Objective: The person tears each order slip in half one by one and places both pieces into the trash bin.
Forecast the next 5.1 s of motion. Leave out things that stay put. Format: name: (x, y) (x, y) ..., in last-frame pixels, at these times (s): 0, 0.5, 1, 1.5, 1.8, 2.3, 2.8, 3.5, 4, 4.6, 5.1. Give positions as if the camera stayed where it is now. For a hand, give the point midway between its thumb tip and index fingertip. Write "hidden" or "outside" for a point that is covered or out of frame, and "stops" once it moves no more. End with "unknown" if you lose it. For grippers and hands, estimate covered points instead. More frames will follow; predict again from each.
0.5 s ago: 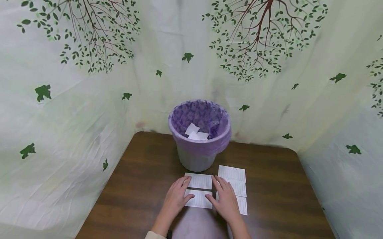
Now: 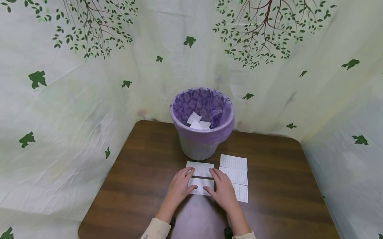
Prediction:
white lined order slip: (200, 187) (200, 187) (200, 187) (200, 185) (200, 185) (200, 186) (200, 194) (204, 191) (209, 187) (213, 189) (215, 189)
left hand: (190, 177) (192, 180) (193, 182) (193, 182) (193, 183) (193, 183) (193, 185) (199, 180) (204, 177) (207, 178) (208, 177)
right hand: (202, 177) (198, 181) (198, 183) (197, 185) (197, 186) (197, 184) (198, 186) (201, 182) (205, 179) (207, 179) (208, 178)

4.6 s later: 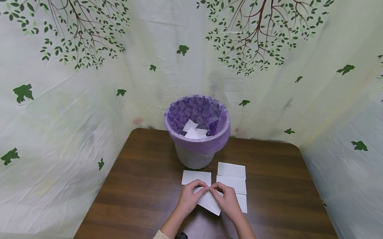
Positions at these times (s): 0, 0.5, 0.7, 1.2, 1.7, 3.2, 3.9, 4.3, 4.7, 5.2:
white lined order slip: (208, 201) (210, 201) (211, 201) (211, 199) (212, 198) (217, 196) (224, 195) (227, 195) (225, 192) (220, 174)
torn half of white order slip: hidden hidden hidden hidden hidden (207, 198) (207, 199) (202, 211) (199, 197) (194, 170)
left hand: (204, 187) (204, 187) (205, 188) (204, 190) (205, 192) (206, 200) (205, 202) (204, 204) (199, 189) (195, 164)
right hand: (204, 189) (205, 188) (205, 189) (206, 189) (207, 188) (216, 185) (219, 182) (221, 181) (220, 178) (216, 162)

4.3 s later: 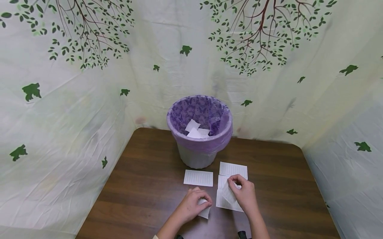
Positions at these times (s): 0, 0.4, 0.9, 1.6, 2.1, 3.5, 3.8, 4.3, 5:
white lined order slip: (229, 194) (227, 191) (222, 173) (218, 144) (215, 130) (201, 134) (201, 134) hidden hidden
torn half of white order slip: (204, 210) (201, 196) (196, 169) (196, 136) (194, 127) hidden hidden hidden hidden
left hand: (206, 203) (201, 188) (197, 163) (194, 129) (192, 118) (193, 119) (195, 123) (204, 136) (215, 163)
right hand: (223, 181) (222, 177) (218, 161) (216, 132) (212, 118) (208, 118) (209, 119) (214, 127) (224, 154)

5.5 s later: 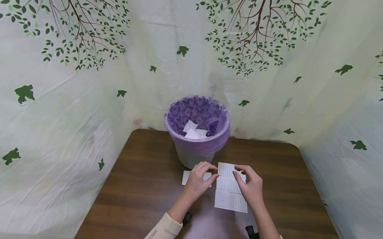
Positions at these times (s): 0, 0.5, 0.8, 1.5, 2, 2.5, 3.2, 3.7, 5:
white lined order slip: (231, 201) (231, 201) (231, 201) (231, 201) (231, 201) (236, 198) (237, 200) (237, 201) (242, 210)
white lined order slip: (229, 184) (229, 184) (229, 184) (229, 184) (229, 184) (229, 184) (237, 184) (231, 185) (231, 185)
left hand: (212, 173) (217, 182) (219, 188) (223, 194) (225, 197) (224, 200) (224, 199) (224, 198) (222, 191)
right hand: (228, 170) (234, 184) (233, 190) (229, 196) (228, 198) (227, 199) (227, 200) (226, 199) (224, 192)

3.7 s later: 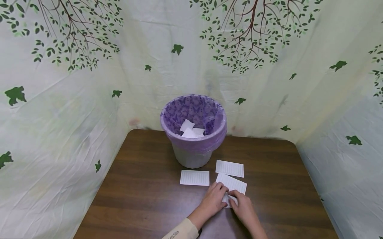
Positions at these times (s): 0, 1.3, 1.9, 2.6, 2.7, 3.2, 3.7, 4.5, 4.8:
left hand: (222, 196) (220, 189) (217, 188) (215, 186) (215, 187) (213, 188) (214, 189) stops
right hand: (224, 197) (222, 190) (219, 188) (217, 187) (217, 187) (217, 186) (218, 186) stops

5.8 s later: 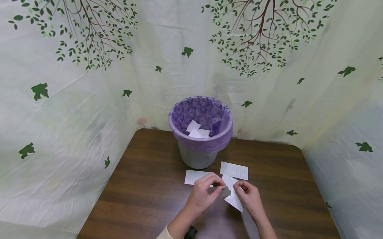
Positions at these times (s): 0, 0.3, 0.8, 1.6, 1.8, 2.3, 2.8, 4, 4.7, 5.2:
white lined order slip: (235, 200) (234, 194) (227, 177) (220, 146) (217, 139) (216, 131) (216, 124) (203, 133) stops
torn half of white order slip: (220, 192) (218, 188) (208, 167) (200, 138) (200, 135) (198, 131) (194, 124) hidden hidden hidden
left hand: (220, 186) (216, 180) (204, 160) (194, 130) (193, 126) (188, 119) (186, 117) (190, 122) (203, 143) (207, 159)
right hand: (228, 186) (228, 181) (223, 163) (217, 133) (215, 127) (215, 119) (218, 115) (217, 123) (226, 139) (226, 157)

